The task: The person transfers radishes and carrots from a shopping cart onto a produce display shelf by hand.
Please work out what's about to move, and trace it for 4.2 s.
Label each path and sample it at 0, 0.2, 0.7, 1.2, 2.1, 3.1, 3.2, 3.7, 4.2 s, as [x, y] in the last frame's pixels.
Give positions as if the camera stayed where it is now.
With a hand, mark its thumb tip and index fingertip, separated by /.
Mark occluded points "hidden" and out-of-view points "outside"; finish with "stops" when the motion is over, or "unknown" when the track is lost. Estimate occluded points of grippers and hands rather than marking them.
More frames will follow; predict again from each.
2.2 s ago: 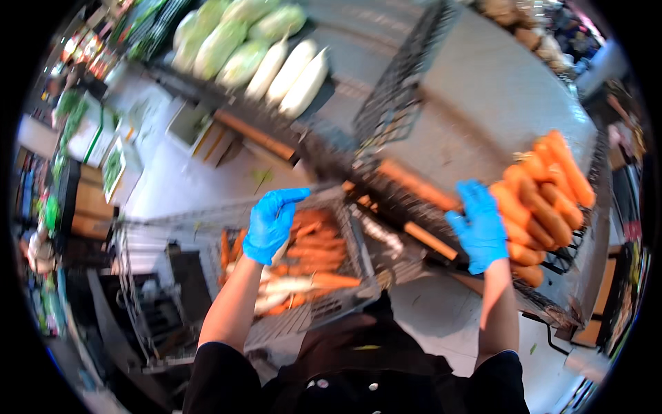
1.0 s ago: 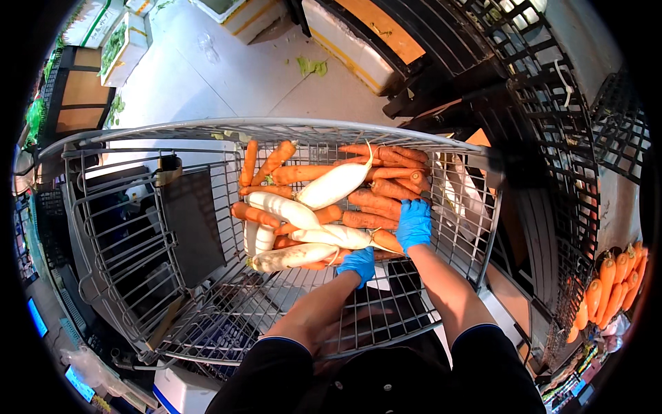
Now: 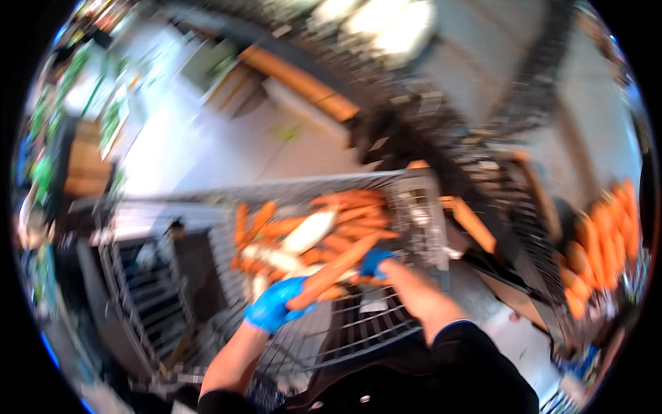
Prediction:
long tapered carrot: [331, 273] [347, 258] [557, 192] [559, 178] [559, 178] hidden hidden hidden hidden
thick carrot: [343, 246] [347, 261] [485, 300] [541, 280] [526, 184] [520, 163] [520, 163] hidden hidden
large blunt carrot: [344, 267] [337, 271] [465, 327] [508, 309] [586, 266] [557, 148] [541, 125] hidden hidden
left hand: [292, 283]/[310, 277] [294, 300]/[302, 264] [510, 164]/[546, 149] [526, 273]/[544, 226] [526, 197]/[557, 188] [387, 246]/[394, 225] [366, 254]/[370, 236] [324, 266]/[329, 253] [338, 266]/[338, 255]
right hand: [356, 276]/[358, 268] [346, 286]/[347, 283] [464, 347]/[456, 317] [507, 338]/[502, 301] [583, 295]/[579, 263] [569, 139]/[562, 124] [558, 127]/[546, 120] [398, 261]/[395, 250] [370, 238]/[362, 220]

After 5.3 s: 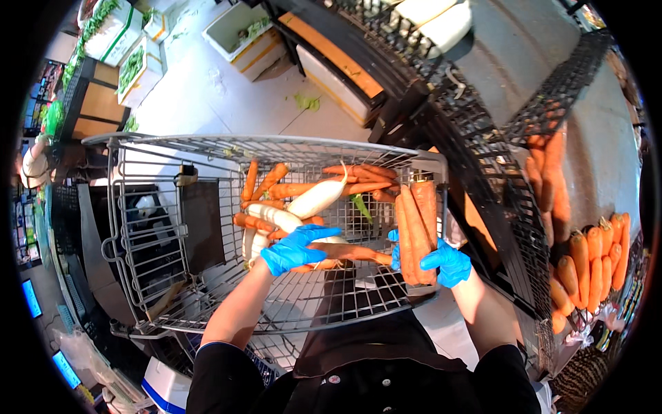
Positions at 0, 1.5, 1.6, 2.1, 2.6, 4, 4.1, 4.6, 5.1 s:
crooked dirty carrot: [346, 252] [552, 159] stops
thick tapered carrot: [425, 223] [563, 285] [565, 283] [551, 152] hidden hidden hidden hidden hidden
long blunt carrot: [408, 240] [553, 285] [552, 284] [519, 235] [560, 176] hidden hidden hidden hidden
long pointed carrot: hidden hidden hidden hidden hidden [376, 193] [376, 197] [400, 201] [417, 225]
slender carrot: hidden hidden hidden hidden hidden [348, 192] [346, 193] [361, 200] [363, 200]
left hand: [324, 260]/[337, 235] [567, 271]/[564, 261] [565, 280]/[563, 261] [526, 221]/[526, 206] [513, 185]/[510, 179] [338, 214]/[338, 198] [344, 203]/[338, 183] [357, 206]/[338, 183] [335, 203]/[327, 192]
right hand: [417, 268]/[392, 234] [545, 315]/[544, 274] [547, 316]/[547, 274] [545, 192]/[563, 156] [551, 205]/[561, 174] [377, 202]/[386, 185] [377, 204]/[385, 190] [393, 204]/[392, 194] [412, 232]/[414, 216]

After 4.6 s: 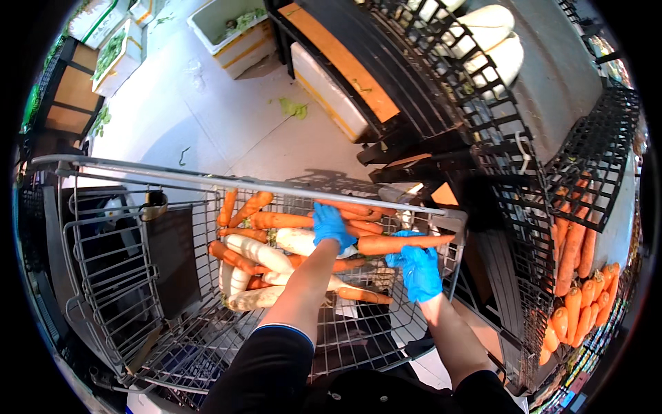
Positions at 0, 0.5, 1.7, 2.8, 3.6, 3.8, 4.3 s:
long pointed carrot: [403, 243] [428, 279] [526, 357] [533, 250] hidden hidden hidden
slender carrot: [352, 229] [356, 232] [573, 235] stops
tapered orange carrot: hidden [371, 232] [371, 232] [371, 232] [336, 212] [294, 230] [344, 295]
thin carrot: hidden hidden hidden [397, 269] [360, 232] [355, 235] [417, 271]
short stout carrot: hidden hidden hidden [405, 277] [369, 244] [363, 248] [443, 306]
left hand: [347, 235]/[327, 208] [324, 233]/[315, 220] [537, 225]/[570, 218] [305, 225]/[306, 210] [325, 223]/[321, 212] [294, 228]/[301, 218] [317, 293]/[349, 246]
right hand: [397, 247]/[396, 236] [424, 290]/[425, 270] [528, 365]/[528, 348] [460, 289]/[473, 261] [368, 242]/[366, 230] [358, 251]/[362, 236] [425, 300]/[400, 270]

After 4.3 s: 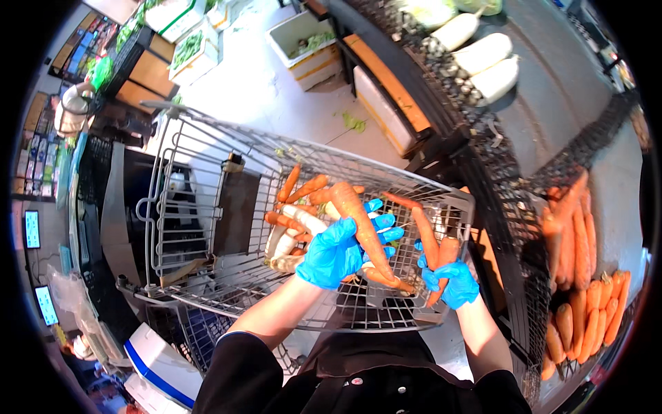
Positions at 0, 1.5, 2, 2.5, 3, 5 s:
tapered orange carrot: [362, 230] [569, 220] hidden hidden hidden hidden
thin carrot: [425, 238] [555, 258] hidden hidden hidden hidden
short stout carrot: [443, 267] [561, 332] [553, 240] hidden hidden hidden
small dark carrot: [401, 201] [401, 201] [401, 201] [398, 199] [396, 221] [409, 216]
left hand: [343, 220]/[373, 205] [556, 240]/[546, 215] [358, 218]/[364, 213] [246, 313]/[241, 296] [250, 312]/[249, 299] [241, 280]/[238, 278]
right hand: [433, 271]/[416, 247] [534, 327]/[561, 288] [535, 235]/[551, 208] [404, 217]/[404, 206] [384, 227]/[387, 216] [413, 282]/[413, 266]

